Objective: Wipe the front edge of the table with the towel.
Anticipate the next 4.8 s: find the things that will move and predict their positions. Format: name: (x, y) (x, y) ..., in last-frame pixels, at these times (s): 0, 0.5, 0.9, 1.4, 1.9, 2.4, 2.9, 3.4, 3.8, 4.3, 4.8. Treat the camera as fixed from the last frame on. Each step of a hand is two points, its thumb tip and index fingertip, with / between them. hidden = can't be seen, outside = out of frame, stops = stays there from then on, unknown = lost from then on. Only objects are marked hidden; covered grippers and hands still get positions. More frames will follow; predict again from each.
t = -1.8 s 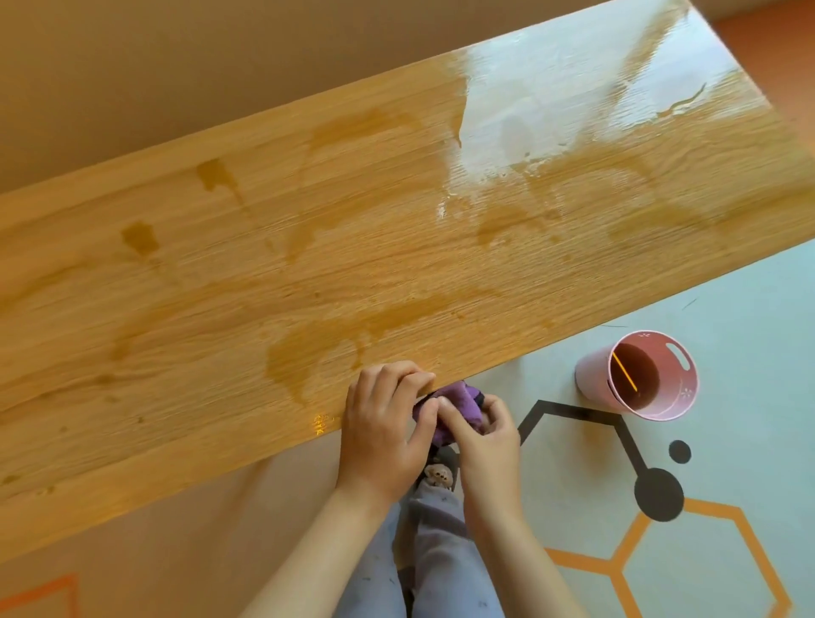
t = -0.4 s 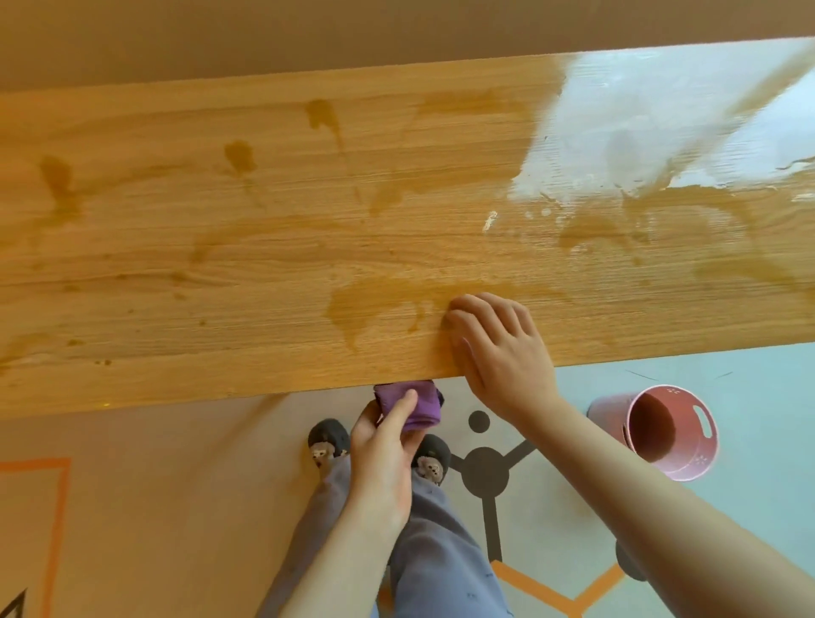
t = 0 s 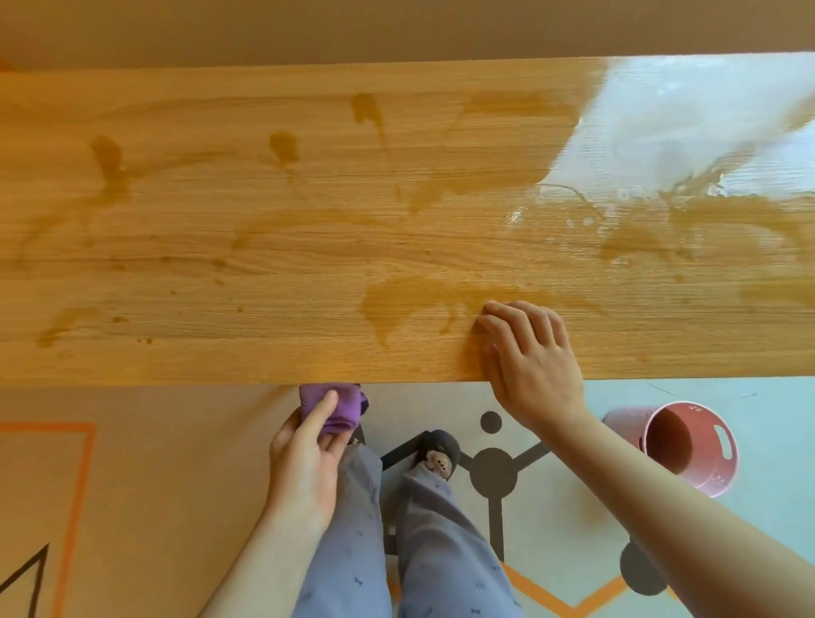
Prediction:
purple and black folded towel: (332, 406) (370, 404) (287, 406) (204, 407) (243, 406) (242, 407) (31, 411) outside outside outside (83, 422)
left hand: (335, 396)/(333, 389) (371, 395)/(369, 390) (292, 395)/(288, 390) (205, 395)/(203, 392) (245, 396)/(243, 388) (242, 395)/(243, 390) (39, 391)/(33, 394) outside outside outside (88, 417)/(87, 406)
right hand: (487, 338)/(487, 314) (490, 339)/(487, 316) (484, 330)/(482, 315) (259, 314)/(261, 287) (258, 317)/(262, 286) (255, 315)/(263, 284) (252, 316)/(262, 285) (248, 317)/(260, 284) (248, 317)/(261, 287) (247, 318)/(261, 288) (219, 323)/(233, 296)

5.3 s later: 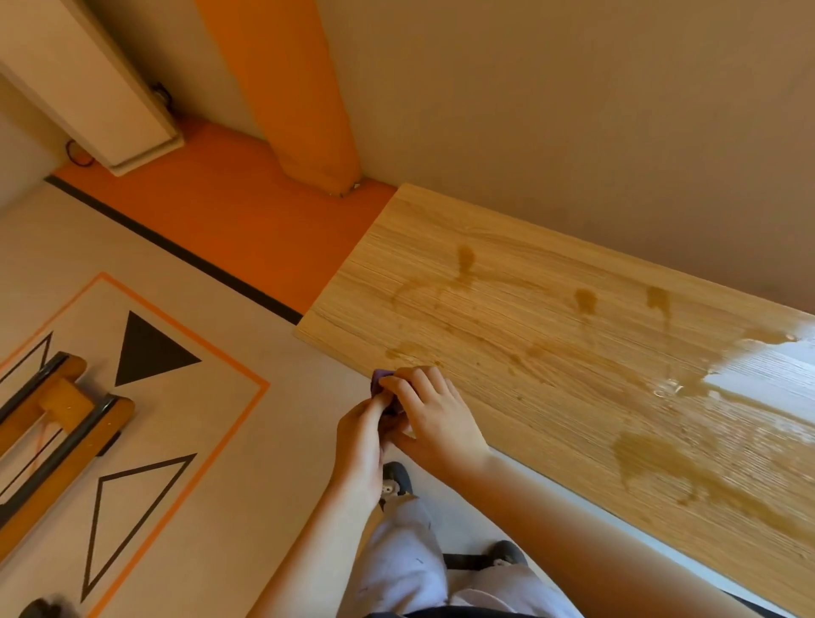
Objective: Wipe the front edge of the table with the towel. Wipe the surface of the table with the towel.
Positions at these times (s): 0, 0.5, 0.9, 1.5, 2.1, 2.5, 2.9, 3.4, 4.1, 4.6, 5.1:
purple and black folded towel: (385, 389) (333, 314) (303, 322) (299, 313) (366, 245) (339, 279) (396, 209) (401, 191) (462, 197) (410, 208) (456, 199)
left hand: (391, 391)/(405, 390) (302, 364)/(310, 367) (319, 349)/(336, 346) (318, 351)/(327, 346) (312, 319)/(289, 309) (320, 313)/(309, 305) stops
right hand: (391, 431)/(386, 384) (332, 314)/(334, 295) (300, 323)/(304, 311) (297, 308)/(292, 304) (371, 247)/(369, 248) (338, 279)/(335, 277) (399, 209)/(394, 208) (404, 191)/(403, 188) (461, 197)/(464, 186) (411, 208)/(409, 197) (457, 197)/(459, 187)

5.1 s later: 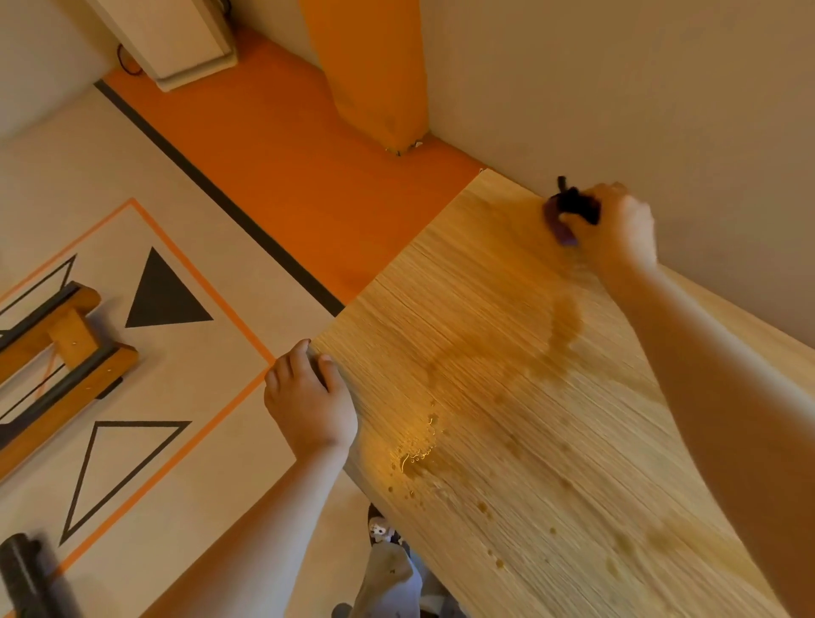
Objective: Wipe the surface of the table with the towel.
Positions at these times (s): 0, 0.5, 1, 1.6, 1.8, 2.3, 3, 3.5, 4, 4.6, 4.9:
purple and black folded towel: (570, 213) (416, 304) (498, 267) (521, 278) (501, 309) (431, 343) (360, 420) (351, 488) (359, 488) (474, 416) (411, 494)
left hand: (320, 358)/(308, 343) (322, 356)/(309, 342) (318, 358)/(306, 344) (318, 358)/(305, 341) (317, 358)/(305, 341) (321, 361)/(302, 336) (364, 486)/(372, 467) (307, 354)/(300, 323) (325, 350)/(321, 326) stops
right hand: (573, 212)/(580, 194) (422, 305)/(421, 290) (504, 272)/(505, 255) (518, 283)/(521, 266) (495, 316)/(497, 305) (432, 347)/(429, 331) (360, 425)/(351, 420) (350, 485)/(339, 477) (358, 493)/(355, 480) (472, 421)/(479, 398) (410, 498)/(409, 494)

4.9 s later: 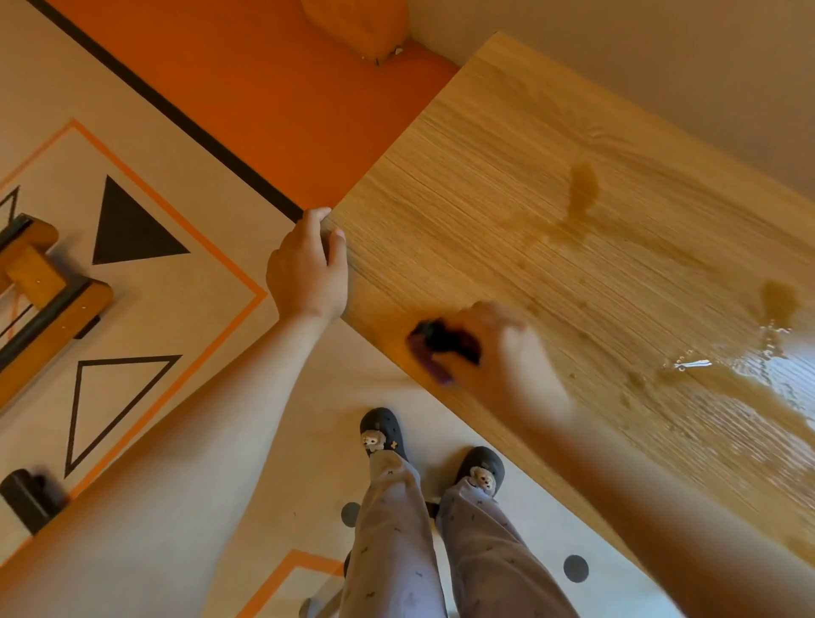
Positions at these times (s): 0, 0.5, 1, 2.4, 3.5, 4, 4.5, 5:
purple and black folded towel: (442, 347) (560, 249) (469, 313) (507, 194) (576, 195) (573, 192) (566, 201) (688, 109)
left hand: (334, 228)/(327, 210) (337, 227)/(328, 209) (390, 201)/(367, 166) (387, 206)/(368, 173) (389, 207)/(369, 171) (388, 210)/(368, 173) (395, 206)/(370, 174) (393, 206)/(369, 175)
right hand: (440, 351)/(440, 346) (560, 252)/(566, 234) (475, 316)/(473, 295) (512, 193)/(508, 174) (569, 203)/(591, 140) (555, 180)/(555, 181) (551, 206)/(577, 164) (685, 102)/(701, 86)

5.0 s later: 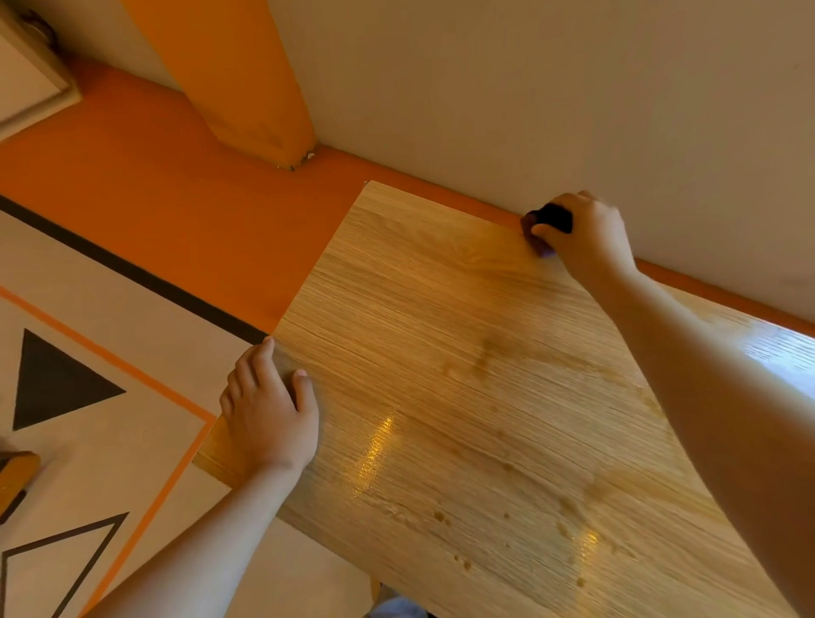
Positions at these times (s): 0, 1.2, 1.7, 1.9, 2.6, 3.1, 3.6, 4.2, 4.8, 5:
purple and black folded towel: (546, 227) (411, 505) (501, 362) (457, 424) outside (386, 565) outside (555, 544) (454, 463) (542, 457)
left hand: (299, 373)/(271, 343) (298, 371)/(270, 341) (298, 370)/(269, 340) (297, 372)/(270, 343) (298, 372)/(268, 341) (296, 370)/(267, 341) (296, 370)/(267, 341) (295, 368)/(267, 341) (432, 383)/(425, 348) (432, 383)/(429, 348)
right hand: (540, 223)/(550, 205) (401, 521)/(395, 483) (490, 361)/(499, 338) (446, 426)/(456, 395) outside (371, 566)/(395, 553) outside (531, 536)/(560, 532) (447, 459)/(470, 461) (531, 451)/(556, 451)

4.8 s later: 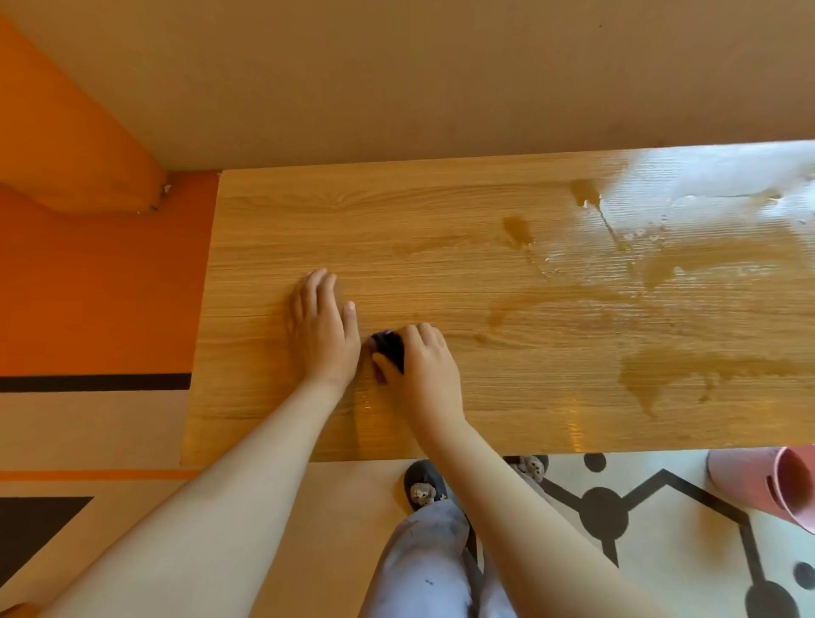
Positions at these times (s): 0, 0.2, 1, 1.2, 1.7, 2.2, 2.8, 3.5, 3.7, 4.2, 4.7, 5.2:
purple and black folded towel: (387, 352) (446, 315) (432, 291) (548, 274) (388, 279) (546, 221) (394, 220) (427, 175) (414, 165) (578, 152) (480, 182) (566, 183)
right hand: (380, 351)/(399, 345) (436, 314)/(455, 307) (422, 294)/(440, 287) (533, 273)/(552, 273) (383, 281)/(398, 271) (531, 221)/(550, 221) (386, 219)/(403, 213) (419, 173)/(435, 168) (406, 161)/(421, 153) (565, 147)/(586, 149) (473, 181)/(487, 172) (564, 182)/(565, 167)

